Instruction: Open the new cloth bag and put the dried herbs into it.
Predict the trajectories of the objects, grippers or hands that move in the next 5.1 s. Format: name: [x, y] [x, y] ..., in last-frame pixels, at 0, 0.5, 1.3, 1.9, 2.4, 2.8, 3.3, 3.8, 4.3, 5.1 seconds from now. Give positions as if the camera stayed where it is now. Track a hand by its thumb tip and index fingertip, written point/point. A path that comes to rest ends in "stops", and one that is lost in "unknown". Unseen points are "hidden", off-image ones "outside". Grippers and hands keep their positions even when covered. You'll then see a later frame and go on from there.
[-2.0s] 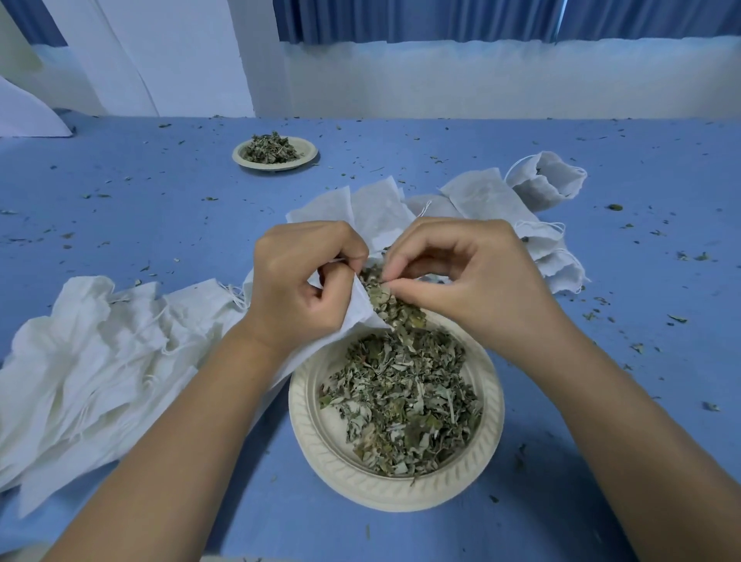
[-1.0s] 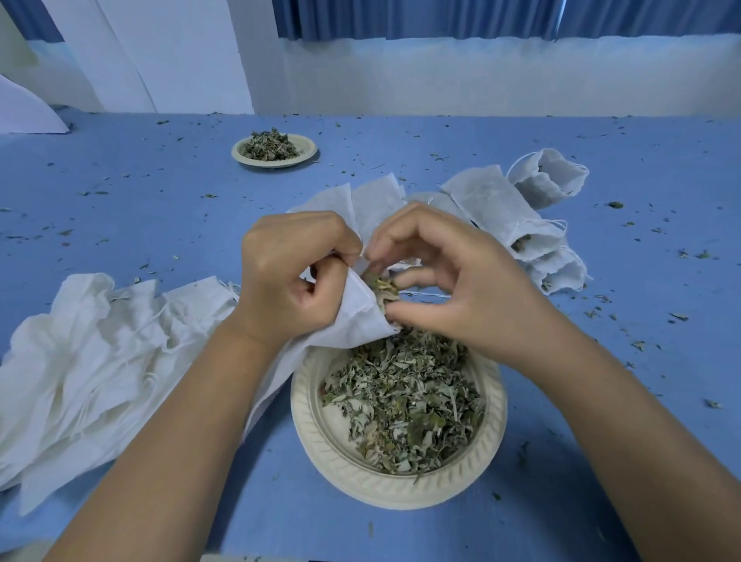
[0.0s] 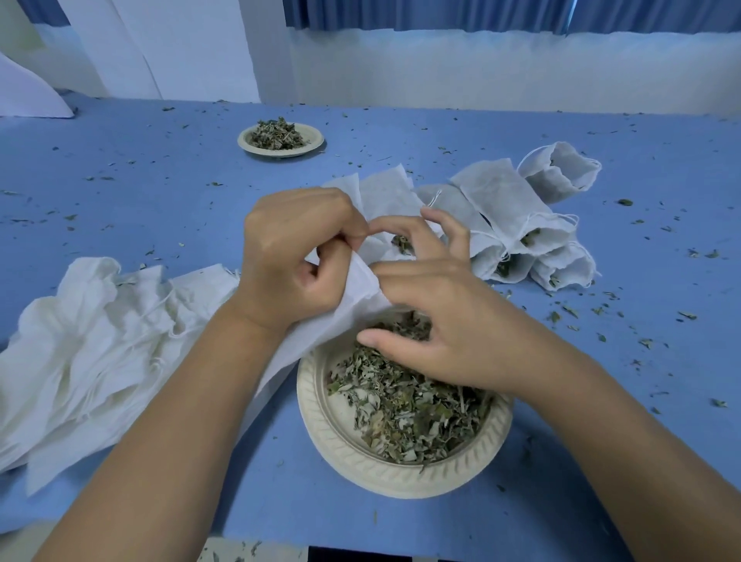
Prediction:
white cloth drawstring bag: [336, 313] [334, 315] [331, 331] [338, 331] [336, 337] [335, 332] [335, 322] [338, 321] [339, 324] [339, 343]
dried green herbs: [405, 406] [405, 406] [449, 302] [401, 277] [407, 299] [395, 290] [408, 395] [410, 390] [462, 273] [414, 314]
left hand: [327, 228]/[353, 247] [348, 244]/[382, 266] [334, 241]/[358, 275] [339, 241]/[366, 270] [345, 240]/[369, 273] [340, 237]/[367, 269] [328, 239]/[357, 265] [329, 242]/[360, 265] [328, 243]/[360, 268] [350, 243]/[372, 278]
right hand: [359, 324]/[377, 318] [374, 300]/[400, 310] [441, 304]/[438, 285] [391, 297]/[392, 284] [388, 306]/[365, 305] [391, 281]/[394, 266] [408, 302]/[440, 360] [416, 369]/[386, 362] [446, 272]/[439, 237] [410, 303]/[374, 301]

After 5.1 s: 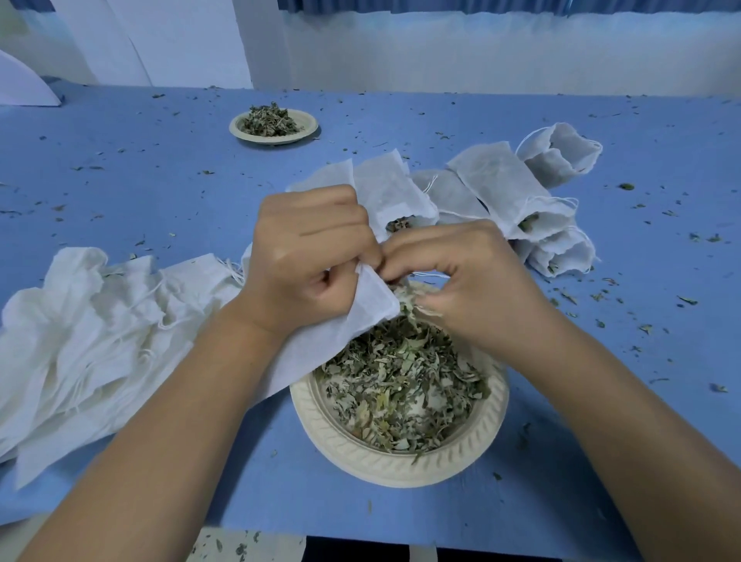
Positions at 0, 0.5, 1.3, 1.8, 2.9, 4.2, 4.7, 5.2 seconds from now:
white cloth drawstring bag: [331, 331] [326, 322] [329, 316] [328, 303] [323, 306] [327, 314] [319, 294] [311, 271]
dried green herbs: [408, 301] [390, 273] [395, 386] [395, 386] [415, 289] [401, 363] [401, 363] [354, 378]
left hand: [341, 228]/[364, 264] [329, 226]/[355, 260] [324, 228]/[352, 257] [307, 223]/[336, 248] [304, 226]/[335, 249] [314, 233]/[345, 255] [284, 213]/[318, 231] [266, 197]/[303, 215]
right hand: [404, 290]/[367, 288] [391, 290]/[372, 256] [376, 284]/[368, 303] [458, 182]/[436, 281] [429, 282]/[419, 258] [396, 237]/[381, 304] [402, 268]/[393, 308] [326, 421]/[306, 371]

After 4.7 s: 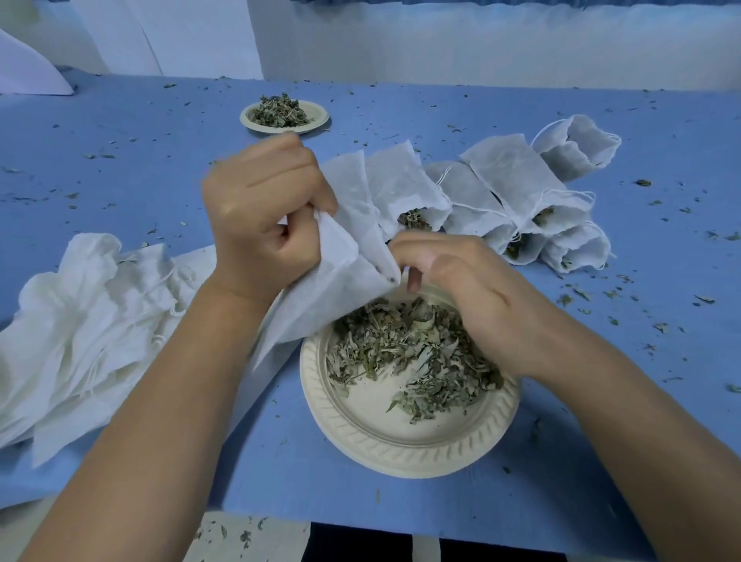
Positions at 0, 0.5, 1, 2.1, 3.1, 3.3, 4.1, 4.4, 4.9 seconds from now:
white cloth drawstring bag: [331, 284] [323, 261] [329, 269] [343, 311] [334, 293] [334, 293] [338, 309] [339, 307] [337, 303]
dried green herbs: [411, 353] [365, 368] [390, 350] [397, 255] [417, 370] [402, 369] [398, 258] [418, 226] [397, 262]
left hand: [298, 201]/[332, 221] [280, 185]/[317, 203] [292, 196]/[329, 217] [337, 216]/[360, 253] [314, 210]/[343, 237] [317, 211]/[346, 238] [328, 218]/[351, 251] [328, 221]/[354, 249] [325, 214]/[353, 245]
right hand: [416, 259]/[405, 300] [337, 411]/[317, 360] [383, 365]/[362, 368] [385, 275]/[398, 259] [397, 335]/[390, 323] [383, 392]/[347, 355] [389, 270]/[421, 251] [408, 240]/[434, 223] [388, 275]/[407, 261]

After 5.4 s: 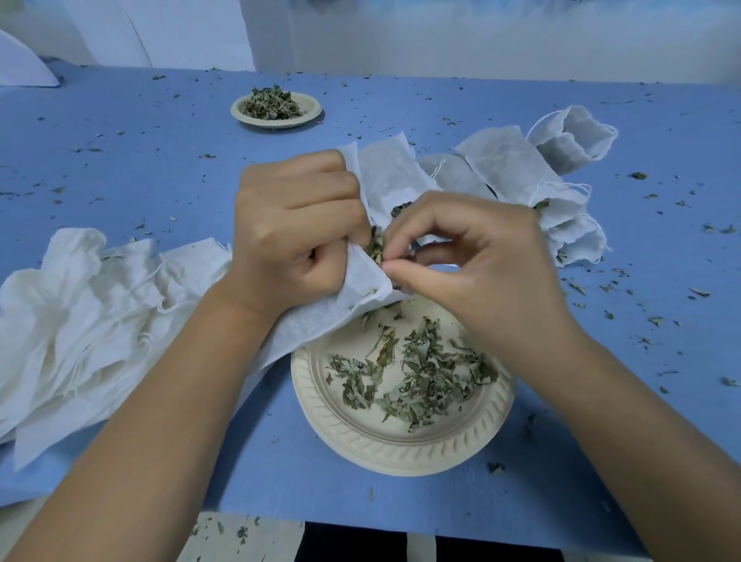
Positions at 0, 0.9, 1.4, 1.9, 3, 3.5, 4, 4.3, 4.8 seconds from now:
white cloth drawstring bag: [331, 306] [330, 302] [328, 296] [331, 298] [313, 295] [318, 287] [319, 289] [315, 296] [331, 310]
dried green herbs: [380, 246] [408, 374] [374, 371] [424, 317] [368, 378] [368, 378] [366, 395] [417, 310] [405, 273]
left hand: [326, 212]/[349, 248] [315, 216]/[345, 244] [313, 212]/[346, 238] [314, 213]/[343, 242] [295, 200]/[320, 231] [292, 201]/[323, 229] [297, 207]/[325, 231] [299, 209]/[327, 233] [329, 211]/[360, 240]
right hand: [382, 271]/[387, 265] [429, 239]/[492, 365] [428, 398]/[352, 334] [428, 318]/[419, 298] [484, 137]/[412, 246] [382, 415]/[331, 331] [370, 402]/[339, 406] [395, 338]/[375, 306] [391, 281]/[365, 259]

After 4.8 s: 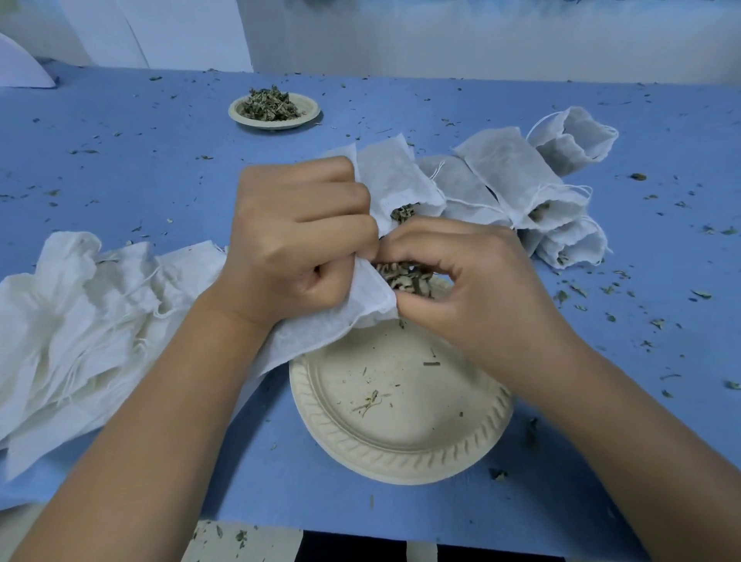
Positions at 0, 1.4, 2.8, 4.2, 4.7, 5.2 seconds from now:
white cloth drawstring bag: [330, 315] [324, 309] [304, 327] [532, 55] [460, 169] [465, 157]
dried green herbs: [405, 278] [394, 263] hidden hidden hidden hidden
left hand: [328, 215]/[359, 245] [318, 218]/[345, 248] [318, 222]/[343, 254] [443, 65]/outside [405, 151]/[442, 121] [407, 155]/[440, 106]
right hand: [391, 285]/[364, 262] [383, 291]/[397, 261] [335, 303]/[314, 275] [593, 105]/[550, 87] [457, 221]/[445, 217] [465, 218]/[452, 198]

